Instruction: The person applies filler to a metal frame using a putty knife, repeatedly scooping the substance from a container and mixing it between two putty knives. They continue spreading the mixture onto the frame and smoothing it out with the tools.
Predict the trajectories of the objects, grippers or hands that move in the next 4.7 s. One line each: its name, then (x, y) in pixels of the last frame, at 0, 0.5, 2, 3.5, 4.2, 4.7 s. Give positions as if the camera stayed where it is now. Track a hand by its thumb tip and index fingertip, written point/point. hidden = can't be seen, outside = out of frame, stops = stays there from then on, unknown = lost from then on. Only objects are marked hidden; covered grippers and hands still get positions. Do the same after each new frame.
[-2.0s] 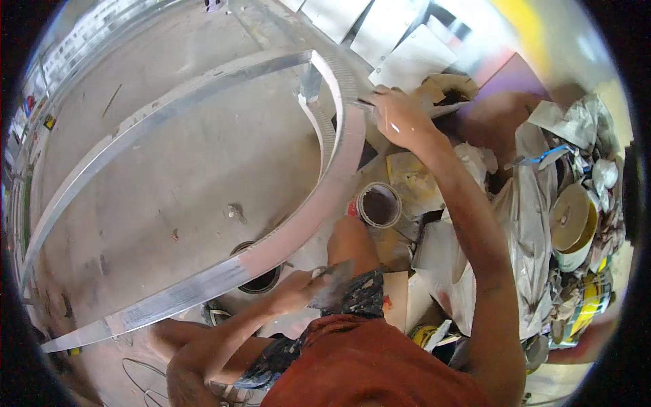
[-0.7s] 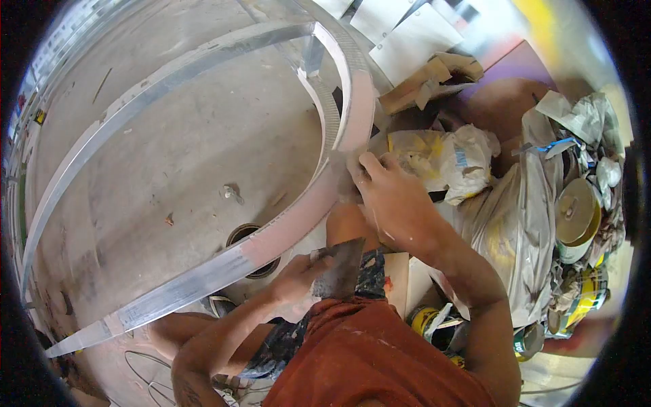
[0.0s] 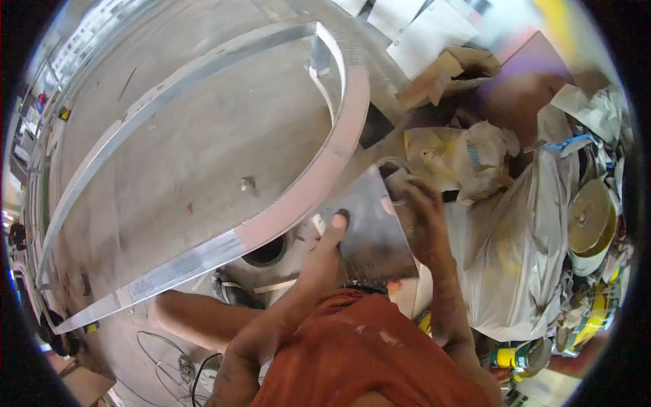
wide metal putty knife: (371, 230) (369, 231) (329, 254) (336, 279) (337, 272) (333, 264)
metal putty knife with crusted grip: (401, 198) (439, 193) (340, 135) (353, 64) (313, 169) (351, 263)
left hand: (338, 210)/(346, 202) (357, 255)/(382, 237) (322, 269)/(336, 242) (324, 258)/(340, 260) (326, 248)/(339, 253) (324, 248)/(343, 247)
right hand: (410, 208)/(411, 186) (453, 206)/(446, 185) (362, 151)/(349, 123) (372, 74)/(352, 54) (326, 194)/(317, 161) (355, 289)/(352, 263)

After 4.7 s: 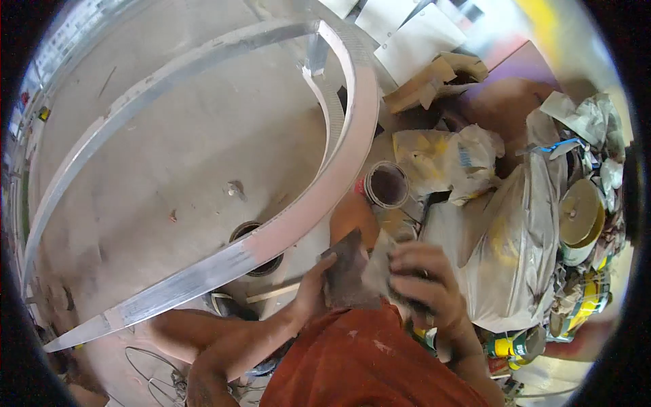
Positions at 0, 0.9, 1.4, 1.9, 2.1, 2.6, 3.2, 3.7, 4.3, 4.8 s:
wide metal putty knife: (348, 271) (356, 287) (363, 286) (402, 239) (408, 255) (361, 280) (358, 275) (362, 276) (365, 279) (360, 259)
metal putty knife with crusted grip: (389, 270) (381, 154) (390, 113) (451, 218) (441, 232) (351, 39) (359, 79) (360, 78) (342, 68) (465, 202)
left hand: (338, 255)/(356, 253) (332, 276)/(340, 264) (343, 275)/(349, 263) (383, 216)/(392, 213) (385, 224)/(396, 224) (352, 255)/(361, 263) (348, 247)/(359, 251) (353, 250)/(364, 257) (355, 252)/(367, 259) (330, 237)/(354, 231)
right hand: (391, 295)/(395, 269) (371, 174)/(386, 143) (388, 123)/(394, 99) (450, 205)/(445, 190) (452, 219)/(441, 215) (358, 34)/(366, 43) (367, 78)/(375, 82) (374, 81)/(375, 76) (354, 66)/(362, 67) (452, 210)/(453, 195)

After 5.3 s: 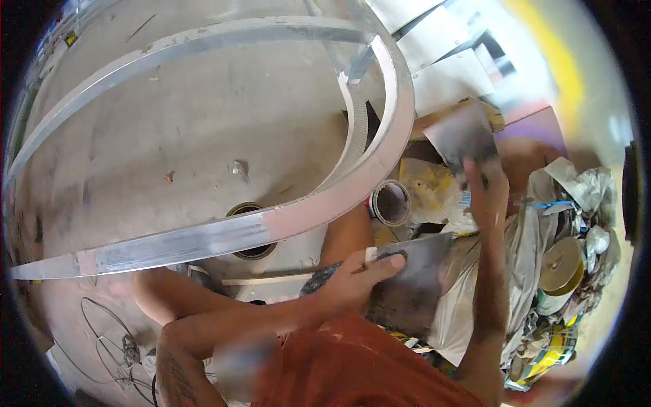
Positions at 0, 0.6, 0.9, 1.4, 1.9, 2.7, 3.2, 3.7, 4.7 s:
wide metal putty knife: (409, 280) (367, 274) (375, 264) (425, 247) (432, 260) (420, 239) (412, 272) (443, 247) (359, 251)
metal putty knife with crusted grip: (463, 140) (395, 137) (506, 174) (477, 232) (447, 263) (471, 229) (462, 245) (446, 153) (389, 23)
left hand: (396, 256)/(407, 260) (360, 247)/(370, 252) (367, 239)/(377, 240) (416, 223)/(411, 218) (422, 236)/(417, 233) (411, 231)/(396, 220) (414, 281)/(417, 258) (432, 235)/(424, 216) (344, 267)/(368, 252)
right hand: (465, 159)/(465, 160) (416, 142)/(414, 139) (475, 210)/(480, 202) (449, 243)/(453, 228) (432, 259)/(446, 247) (459, 241)/(465, 226) (481, 246)/(472, 238) (438, 242)/(444, 221) (396, 24)/(397, 23)

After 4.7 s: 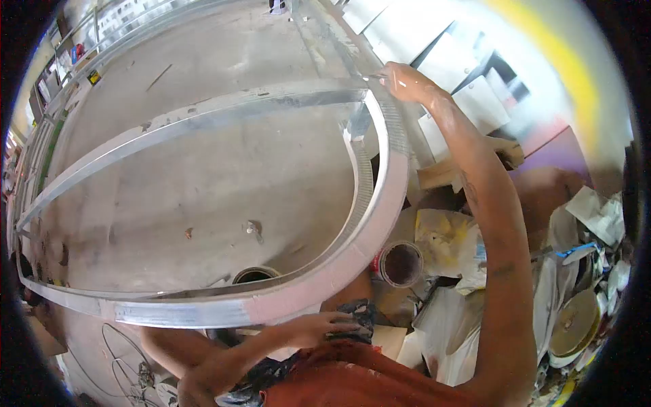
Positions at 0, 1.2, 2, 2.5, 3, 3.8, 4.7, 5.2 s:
wide metal putty knife: (349, 324) (341, 318) (338, 319) (339, 316) (373, 312) (380, 313) stops
metal putty knife with crusted grip: (374, 77) (373, 87) (370, 81) (376, 93) (448, 263) (358, 65) (371, 83) (380, 80)
left hand: (334, 338)/(358, 325) (333, 327)/(351, 312) (332, 327)/(349, 313) (332, 325)/(351, 311) (352, 298)/(366, 285) (370, 304)/(381, 298) (371, 303)/(381, 302) (372, 303)/(381, 305)
right hand: (380, 79)/(384, 75) (385, 90)/(374, 82) (383, 85)/(367, 78) (397, 100)/(376, 88) (429, 303)/(430, 270) (368, 63)/(370, 62) (391, 87)/(369, 78) (395, 81)/(374, 72)

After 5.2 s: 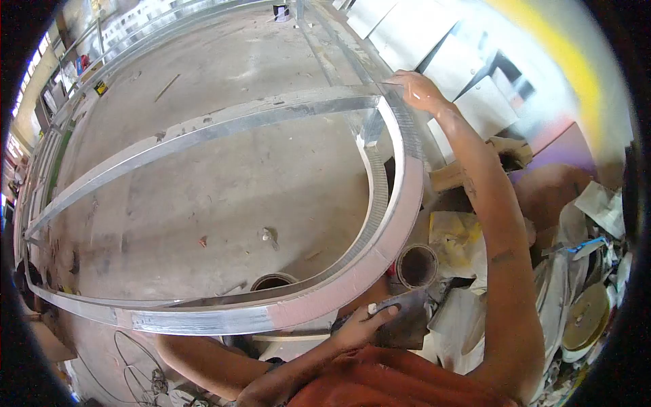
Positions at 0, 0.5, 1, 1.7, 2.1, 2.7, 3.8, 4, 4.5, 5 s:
wide metal putty knife: (401, 317) (398, 315) (399, 293) (416, 268) (425, 338) (369, 314) (362, 316) (366, 313) (369, 334) (426, 346)
metal putty knife with crusted grip: (392, 86) (387, 96) (466, 183) (464, 270) (460, 117) (380, 85) (381, 96) (385, 100) (455, 175) hidden
left hand: (393, 304)/(401, 306) (390, 306)/(396, 301) (367, 279)/(388, 260) (395, 283)/(390, 245) (403, 347)/(424, 330) (355, 325)/(372, 306) (353, 321)/(365, 305) (349, 324)/(369, 309) (360, 347)/(378, 322) (409, 333)/(410, 313)
right hand: (406, 87)/(386, 78) (404, 99)/(382, 91) (462, 198)/(456, 168) (483, 278)/(485, 258) (474, 125)/(466, 124) (389, 82)/(382, 79) (398, 101)/(383, 91) (405, 104)/(388, 92) (458, 193)/(458, 181) (431, 319)/(434, 303)

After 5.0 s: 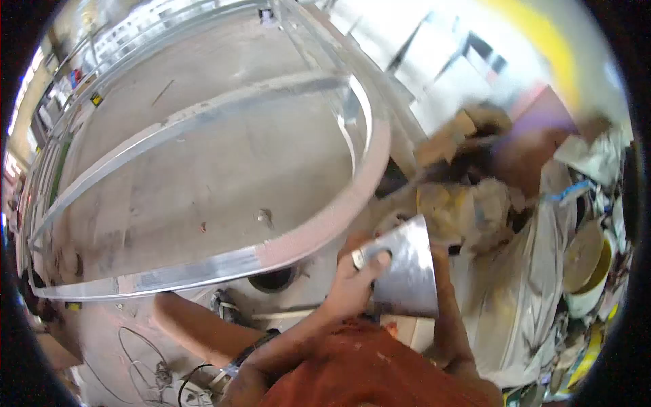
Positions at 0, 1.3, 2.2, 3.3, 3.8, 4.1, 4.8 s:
wide metal putty knife: (403, 270) (409, 282) (383, 256) (365, 269) (362, 299) (330, 288) (328, 291)
metal putty knife with crusted grip: hidden (438, 253) (427, 276) (399, 256) (381, 250) (349, 234) (346, 237)
left hand: (380, 251)/(383, 239) (401, 255)/(409, 261) (370, 247)/(376, 243) (350, 258)/(355, 251) (355, 297)/(354, 289) (326, 294)/(323, 287) (322, 294)/(320, 290)
right hand: (409, 251)/(407, 232) (439, 252)/(427, 243) (429, 280)/(431, 273) (401, 269)/(402, 257) (391, 254)/(392, 246) (357, 241)/(344, 229) (356, 236)/(340, 230)

